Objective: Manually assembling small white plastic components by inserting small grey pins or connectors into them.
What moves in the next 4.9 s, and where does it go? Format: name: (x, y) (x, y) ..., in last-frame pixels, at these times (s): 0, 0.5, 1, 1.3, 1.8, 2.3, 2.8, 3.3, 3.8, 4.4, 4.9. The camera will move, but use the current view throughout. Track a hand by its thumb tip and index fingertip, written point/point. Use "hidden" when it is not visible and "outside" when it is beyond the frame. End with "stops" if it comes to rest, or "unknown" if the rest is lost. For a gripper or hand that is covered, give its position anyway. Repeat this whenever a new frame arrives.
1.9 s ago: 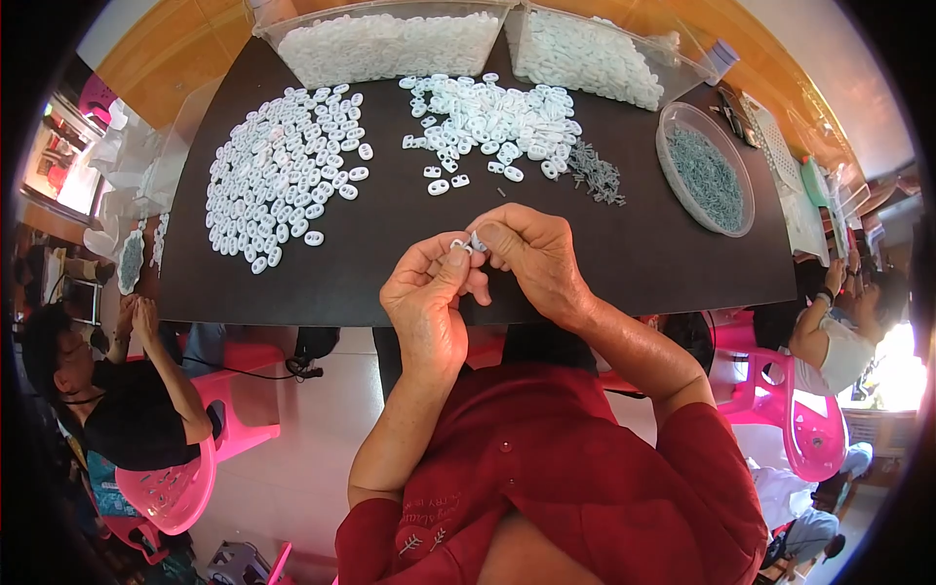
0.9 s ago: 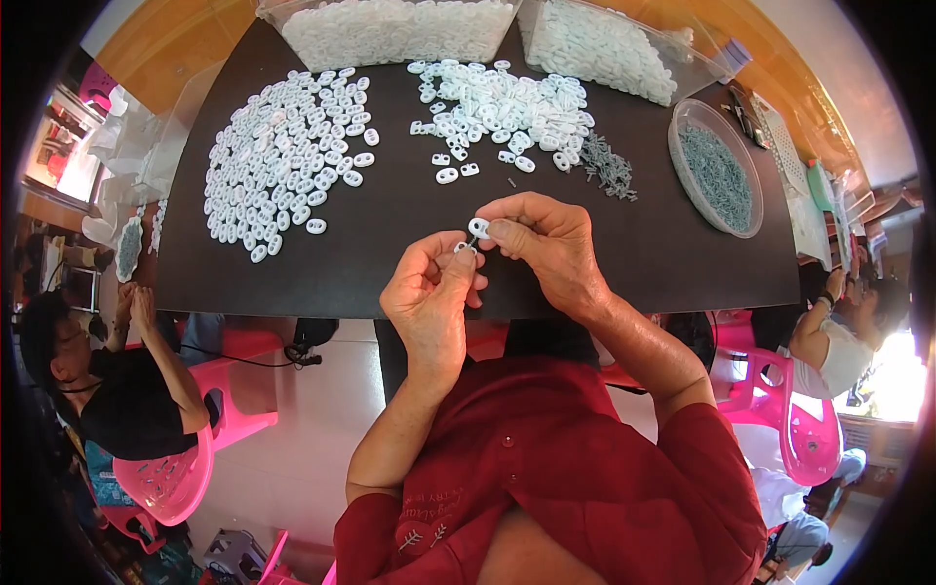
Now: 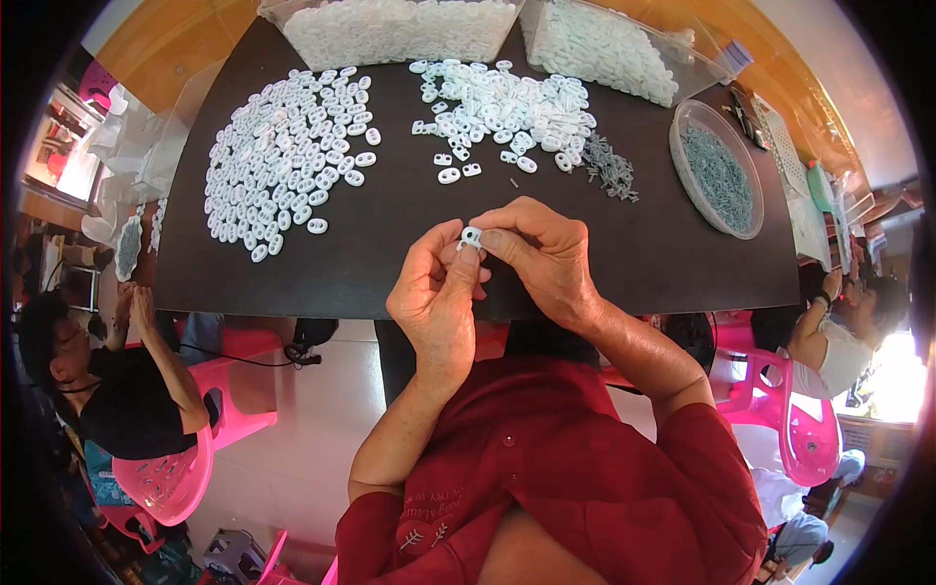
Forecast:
white oval plastic shell: (471, 235) (471, 234) (474, 235) (473, 235) (471, 240) (466, 244) (460, 247) (460, 250) (452, 253) (457, 255) (471, 255)
white two-hole plastic insert: (467, 246) (468, 246) (475, 246) (476, 247) (473, 253) (469, 256) (464, 259) (464, 262) (456, 264) (458, 263) hidden
left hand: (471, 248)/(461, 225) (463, 241)/(463, 220) (460, 239)/(462, 218) (460, 242)/(461, 221) (461, 248)/(459, 221) (457, 254)/(454, 225) (454, 257)/(451, 228) (448, 260)/(447, 232) (438, 257)/(442, 235) (437, 263)/(448, 248) (450, 260)/(460, 238)
right hand: (491, 236)/(481, 226) (488, 249)/(480, 225) (486, 254)/(478, 221) (484, 253)/(477, 222) (479, 260)/(481, 235) (476, 264)/(473, 230) (477, 263)/(466, 230) (468, 269)/(465, 234) (460, 269)/(458, 237) (466, 261)/(465, 238) (484, 259)/(482, 242)

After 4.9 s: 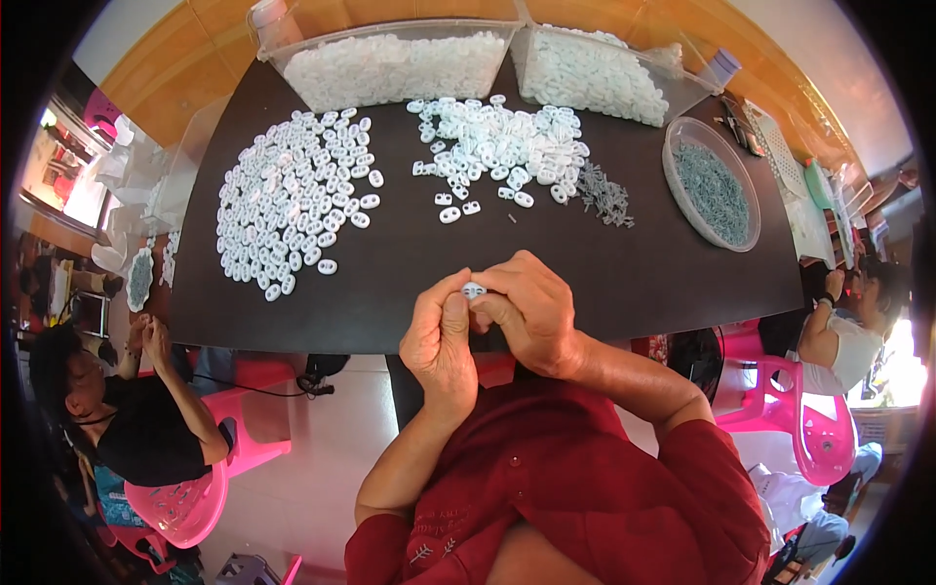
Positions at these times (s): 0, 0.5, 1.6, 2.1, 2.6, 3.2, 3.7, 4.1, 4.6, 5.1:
white oval plastic shell: (474, 291) (580, 93) hidden hidden hidden hidden hidden hidden hidden hidden
white two-hole plastic insert: (443, 199) (443, 199) hidden hidden (446, 263) (451, 282) (452, 290) (454, 297) (448, 293) (441, 290)
small grey pin: (512, 218) hidden hidden hidden hidden (461, 278) (459, 287) (459, 293) (454, 291) (449, 289)
left hand: (455, 297)/(463, 276) (499, 242)/(520, 222) (441, 199)/(427, 192) (429, 199)/(414, 201) (442, 255)/(441, 242) (454, 278)/(460, 271) (459, 287)/(461, 280) (461, 293)/(461, 289) (450, 295)/(453, 290) (448, 288)/(452, 278)
right hand: (487, 294)/(484, 280) (586, 95)/(581, 85) (518, 233)/(522, 223) (493, 235)/(500, 223) (494, 229)/(498, 227) (474, 281)/(469, 272) (473, 286)/(472, 274) (472, 289)/(471, 277) (464, 288)/(463, 277) (464, 283)/(459, 275)

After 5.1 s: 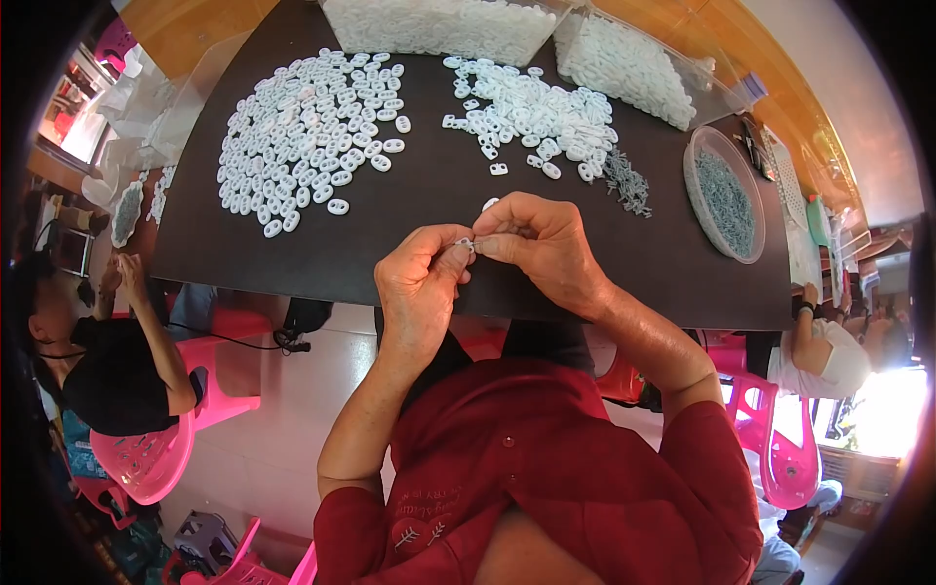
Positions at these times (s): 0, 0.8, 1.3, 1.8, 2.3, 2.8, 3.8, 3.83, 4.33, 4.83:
white oval plastic shell: (490, 203) (490, 203) (490, 203) (494, 217) (491, 227) (489, 235) (480, 240) (480, 240) (482, 234) (484, 227)
left hand: (466, 246)/(471, 237) (473, 251)/(474, 223) (459, 244)/(459, 217) unknown
right hand: (484, 243)/(480, 234) (482, 241)/(486, 244) (534, 200)/(524, 185) (503, 220)/(504, 208) (496, 218)/(487, 210) (493, 223)/(483, 219) (483, 231)/(478, 227) (484, 232)/(477, 226) (489, 229)/(483, 221) (493, 255)/(486, 217)

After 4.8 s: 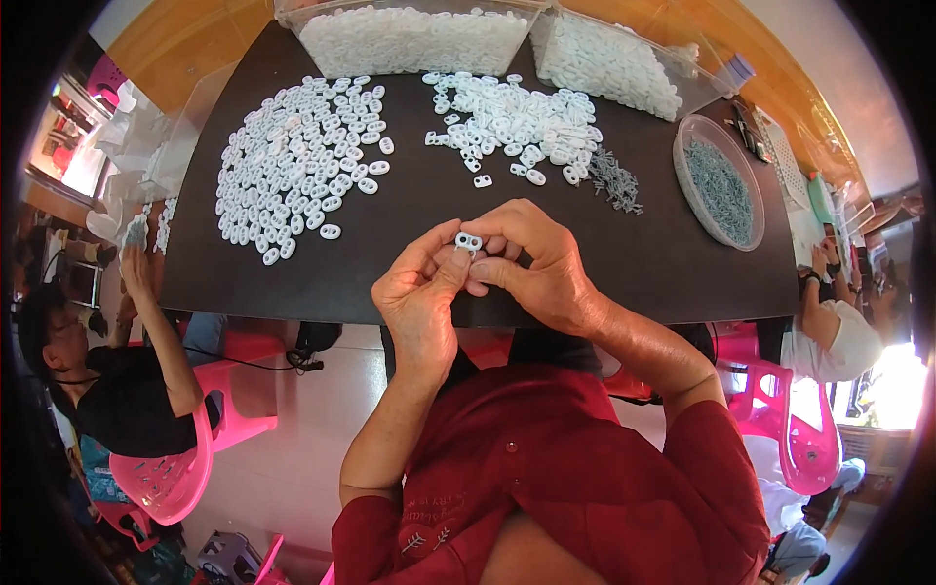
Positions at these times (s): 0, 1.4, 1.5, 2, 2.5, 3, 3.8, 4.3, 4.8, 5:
white oval plastic shell: (468, 241) (482, 266) (481, 268) (482, 267) (482, 276) (478, 273) outside hidden hidden hidden
white two-hole plastic insert: (467, 253) (481, 278) (481, 280) (482, 279) (481, 286) hidden hidden hidden hidden hidden
left hand: (462, 250)/(459, 224) (461, 273)/(467, 251) (460, 276)/(466, 258) (461, 275)/(469, 257) (460, 284)/(471, 272) (457, 279)/(469, 268) (433, 202)/(436, 185) (421, 153)/(426, 142) (422, 171)/(420, 157) (470, 212)/(474, 196)
right hand: (481, 267)/(470, 232) (482, 284)/(490, 252) (480, 285)/(487, 257) (476, 287)/(488, 255) (480, 289)/(491, 264) (479, 284)/(485, 261) outside (569, 7)/(572, 0) (599, 193)/(596, 185) (593, 184)/(582, 174)

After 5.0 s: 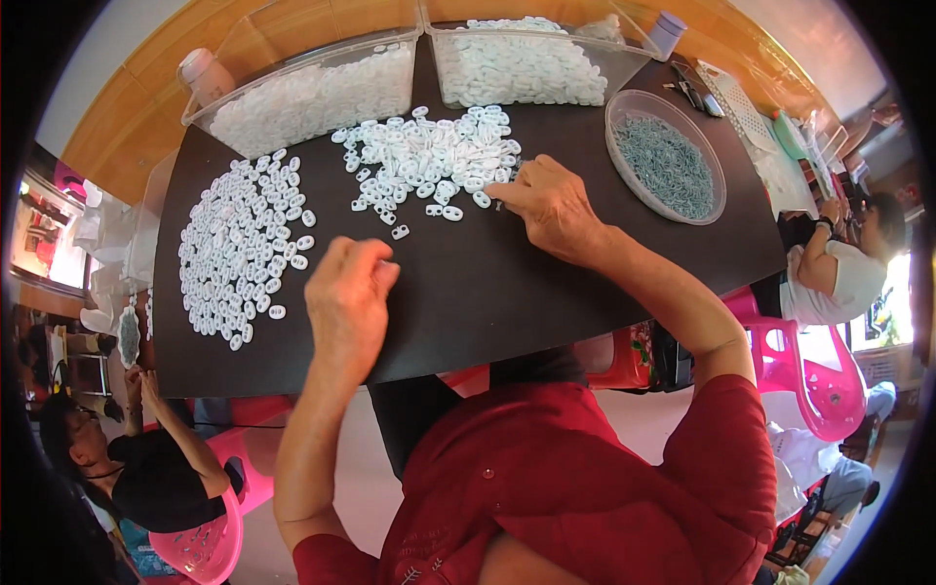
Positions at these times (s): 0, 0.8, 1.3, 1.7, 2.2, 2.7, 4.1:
white two-hole plastic insert: hidden hidden (451, 250) hidden hidden hidden (429, 245)
left hand: (389, 268)/(384, 255) (431, 289)/(434, 285) (478, 247)/(469, 242) (462, 252)/(466, 245) (463, 238)/(460, 253) (470, 245)/(462, 246) (434, 245)/(437, 231)
right hand: (516, 200)/(501, 193) (519, 196)/(516, 190) (477, 239)/(473, 230) (480, 246)/(474, 227) (477, 245)/(473, 221) (484, 244)/(482, 220) (510, 238)/(500, 232)

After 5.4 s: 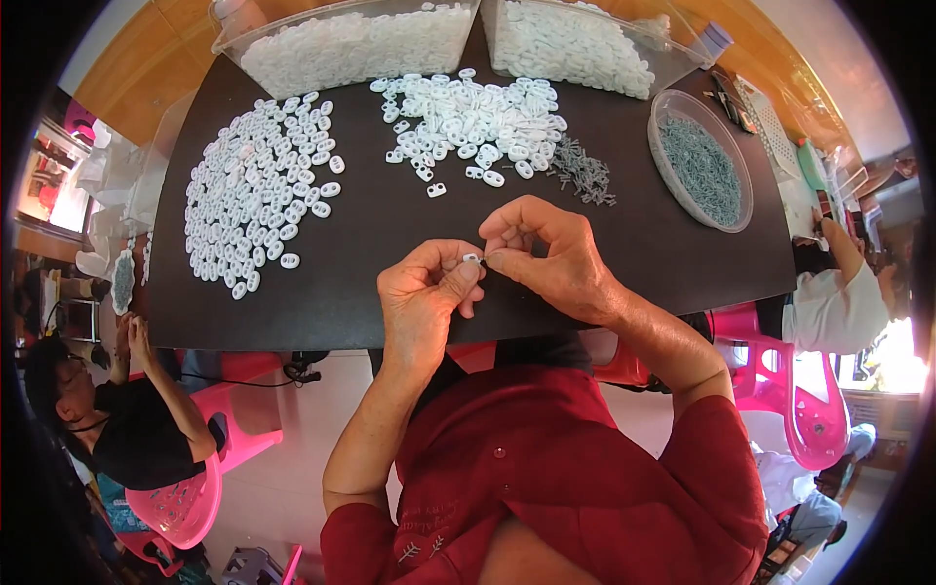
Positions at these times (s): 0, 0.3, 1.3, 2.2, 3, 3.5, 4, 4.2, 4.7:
white two-hole plastic insert: (471, 259) (469, 261) hidden (457, 259) (454, 254) (453, 258) stops
small grey pin: (483, 260) (481, 262) (475, 261) hidden (468, 249) (465, 252) (464, 256) stops
white oval plastic shell: (493, 178) (493, 178) (493, 178) (493, 178) (490, 198) (480, 235) (469, 242) (465, 244) (460, 247)
right hand: (495, 256)/(489, 234) (493, 259)/(487, 236) (482, 261)/(478, 248) (474, 255)/(478, 253) (503, 194)/(500, 186) (490, 237)/(481, 229) (482, 243)/(472, 235) stops

